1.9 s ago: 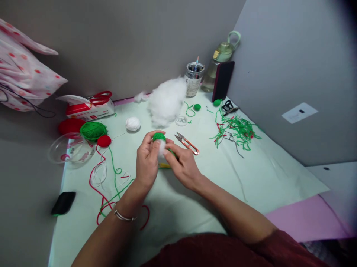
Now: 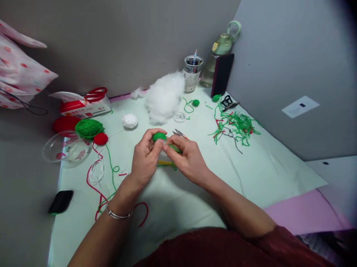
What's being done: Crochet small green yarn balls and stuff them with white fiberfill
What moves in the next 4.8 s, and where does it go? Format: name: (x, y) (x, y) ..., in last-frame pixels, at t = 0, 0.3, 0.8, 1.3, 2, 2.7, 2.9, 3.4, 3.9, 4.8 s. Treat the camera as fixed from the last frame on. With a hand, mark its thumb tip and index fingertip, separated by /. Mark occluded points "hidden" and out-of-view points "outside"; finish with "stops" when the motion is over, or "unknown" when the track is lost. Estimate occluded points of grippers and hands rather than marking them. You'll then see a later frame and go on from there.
small green crocheted ball: (159, 138) (162, 139) (162, 140) (167, 137) (163, 139) (167, 139) (166, 137) (162, 139) stops
small tuft of white fiberfill: (162, 151) (162, 148) (165, 151) (165, 140) (161, 146) (165, 144) (170, 142) (165, 146) (163, 148) hidden
left hand: (163, 138)/(166, 135) (162, 140)/(170, 137) (167, 139)/(168, 137) (169, 139)/(170, 133) (164, 139)/(164, 135) (165, 136)/(165, 137) (170, 138)/(166, 135) (165, 138)/(160, 136) (167, 140)/(159, 137) (168, 137)/(158, 137)
right hand: (163, 147)/(168, 154) (164, 146)/(168, 152) (166, 146)/(168, 152) (170, 138)/(172, 148) (165, 144)/(168, 151) (170, 143)/(171, 148) (174, 141)/(173, 145) (165, 141)/(168, 150) (167, 146)/(167, 152) (165, 148)/(165, 151)

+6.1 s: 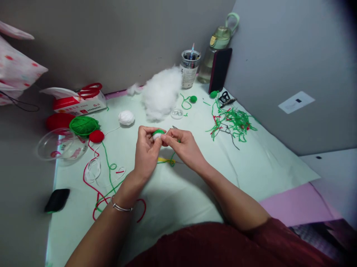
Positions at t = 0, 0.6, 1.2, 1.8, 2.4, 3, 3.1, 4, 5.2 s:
small green crocheted ball: (158, 134) (159, 136) (160, 133) (159, 136) (162, 135) (157, 135) (158, 133) (67, 146) (143, 153)
small tuft of white fiberfill: (157, 138) (160, 138) (163, 139) (164, 139) (165, 139) (160, 140) (161, 139) (67, 160) (141, 157)
yellow-handled crochet hook: (165, 160) (165, 160) (165, 160) (165, 160) (165, 160) (165, 160) (165, 160) (165, 160) (164, 170)
left hand: (165, 135)/(156, 132) (166, 135)/(157, 135) (166, 137)/(160, 131) (163, 135)/(156, 135) (168, 138)/(160, 135) (164, 136)/(156, 131) (164, 137)/(158, 131) (74, 145)/(69, 134) (146, 154)/(146, 144)
right hand: (162, 136)/(166, 146) (164, 142)/(165, 150) (162, 132)/(166, 143) (162, 142)/(161, 144) (164, 136)/(169, 143) (158, 137)/(165, 147) (158, 135)/(165, 145) (163, 140)/(156, 142) (149, 159)/(147, 166)

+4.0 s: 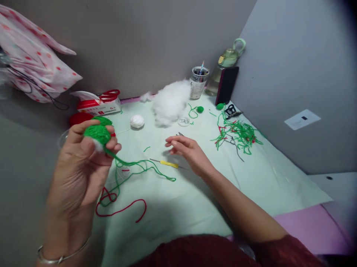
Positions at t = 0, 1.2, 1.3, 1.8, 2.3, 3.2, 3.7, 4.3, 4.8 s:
small green crocheted ball: (98, 136) (149, 153) (149, 153) (150, 155) (153, 155) (154, 158) (148, 153) (158, 158) (155, 158)
small tuft of white fiberfill: (96, 146) (147, 157) (149, 157) (150, 158) (153, 158) hidden hidden (155, 161) (155, 161)
yellow-handled crochet hook: (169, 164) (167, 171) (169, 171) (169, 169) (174, 164) (161, 164) (176, 193) (168, 159) (168, 157)
left hand: (104, 135)/(99, 127) (152, 154)/(152, 146) (153, 155)/(153, 146) (153, 154)/(154, 148) (156, 155)/(156, 149) (157, 158)/(159, 155) (149, 151)/(148, 149) (156, 154)/(161, 155) (159, 157)/(163, 153)
right hand: (169, 142)/(162, 145) (155, 159)/(152, 166) (155, 159)/(152, 165) (156, 158)/(155, 165) (159, 158)/(158, 162) (158, 164)/(158, 172) (150, 183)/(149, 196) (159, 164)/(151, 153) (157, 159)/(154, 156)

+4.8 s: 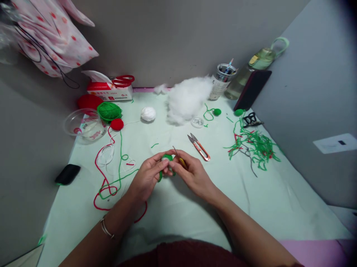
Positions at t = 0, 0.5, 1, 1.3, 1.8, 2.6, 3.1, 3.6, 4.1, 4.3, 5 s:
yellow-handled crochet hook: (182, 161) (186, 182) (189, 177) (190, 180) (192, 187) (186, 165) (174, 160) (188, 183) (186, 177) (184, 178) (181, 179)
left hand: (171, 159)/(175, 154) (170, 161)/(168, 153) (169, 161)/(169, 153) (169, 161)/(173, 156) (165, 156)/(164, 147) (171, 158)/(174, 156) (167, 159)/(164, 154) (166, 160)/(163, 154) (167, 159)/(166, 157) stops
right hand: (170, 161)/(165, 156) (168, 167)/(165, 177) (171, 163)/(171, 172) (170, 166)/(169, 176) (167, 178)/(167, 192) (169, 164)/(166, 156) (176, 162)/(173, 175) (171, 167)/(169, 180) (171, 163)/(171, 174) (169, 166)/(170, 176) (171, 167)/(168, 177)

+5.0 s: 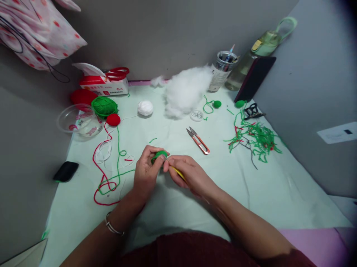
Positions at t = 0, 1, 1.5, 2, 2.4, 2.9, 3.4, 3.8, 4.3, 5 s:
small green crocheted ball: (161, 155) (130, 133) (155, 116) (158, 124) (162, 127) (159, 131) (162, 133) (160, 137) (164, 134) (166, 134)
small tuft of white fiberfill: hidden hidden hidden hidden (164, 132) hidden hidden hidden hidden (172, 134)
left hand: (164, 155)/(163, 153) (135, 138)/(129, 127) (158, 116)/(157, 104) (163, 126)/(156, 118) (163, 126)/(166, 122) (165, 132)/(160, 127) (168, 132)/(166, 129) (165, 139)/(164, 135) (170, 135)/(169, 129) (171, 141)/(173, 128)
right hand: (169, 161)/(166, 172) (155, 202)/(152, 219) (148, 145)/(157, 162) (165, 122)/(165, 139) (166, 129)/(170, 145) (164, 137)/(167, 148) (167, 137)/(172, 150) (165, 145)/(162, 153) (168, 140)/(173, 153) (176, 135)/(177, 147)

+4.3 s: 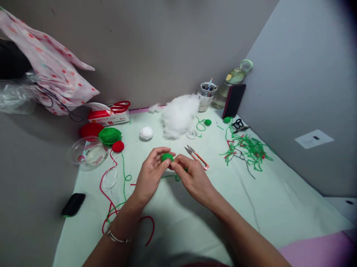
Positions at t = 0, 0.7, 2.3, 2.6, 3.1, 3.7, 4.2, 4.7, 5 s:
small green crocheted ball: (167, 158) (169, 159) (147, 152) (166, 162) (168, 163) (165, 161) (162, 157) (165, 160) (176, 166)
yellow-handled crochet hook: hidden hidden (186, 175) (186, 175) (186, 175) (185, 173) (184, 171) (198, 153) (209, 155)
left hand: (172, 159)/(170, 153) (174, 165)/(174, 153) (152, 152)/(148, 149) (169, 163)/(167, 159) (173, 165)/(170, 161) (171, 163)/(169, 157) (167, 158)/(162, 154) (170, 160)/(164, 156) (182, 170)/(175, 164)

